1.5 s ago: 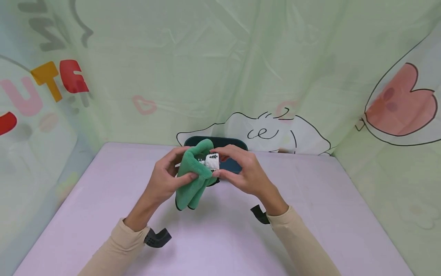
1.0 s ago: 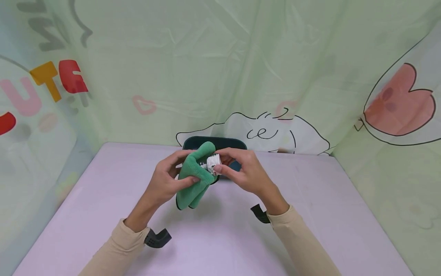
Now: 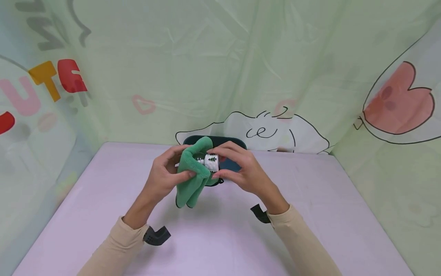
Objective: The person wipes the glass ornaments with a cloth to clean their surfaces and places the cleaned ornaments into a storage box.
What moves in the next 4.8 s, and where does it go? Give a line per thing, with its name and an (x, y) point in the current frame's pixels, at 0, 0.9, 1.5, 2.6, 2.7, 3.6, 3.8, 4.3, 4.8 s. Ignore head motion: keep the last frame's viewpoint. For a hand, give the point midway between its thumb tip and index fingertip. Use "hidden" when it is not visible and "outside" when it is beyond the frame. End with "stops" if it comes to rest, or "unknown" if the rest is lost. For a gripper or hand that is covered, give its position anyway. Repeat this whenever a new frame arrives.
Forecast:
glass snow globe with white base: (207, 162) (207, 160) (208, 159) (214, 154) (216, 152) (208, 156) (208, 155) (211, 152) (209, 158)
right hand: (221, 166) (222, 166) (221, 162) (222, 157) (224, 155) (219, 161) (217, 160) (222, 156) (222, 161)

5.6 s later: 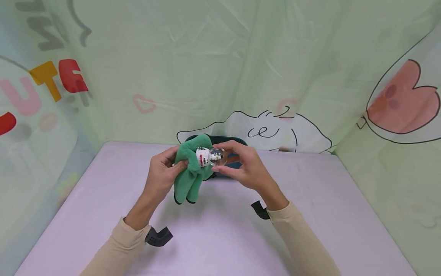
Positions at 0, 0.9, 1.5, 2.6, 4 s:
green cleaning cloth: (192, 169) (187, 178) (173, 184) (155, 189) (150, 197)
glass snow globe with white base: (212, 156) (219, 150) (221, 149) (223, 151) (222, 155)
left hand: (200, 154) (198, 163) (184, 169) (165, 173) (160, 178)
right hand: (225, 160) (230, 151) (232, 147) stops

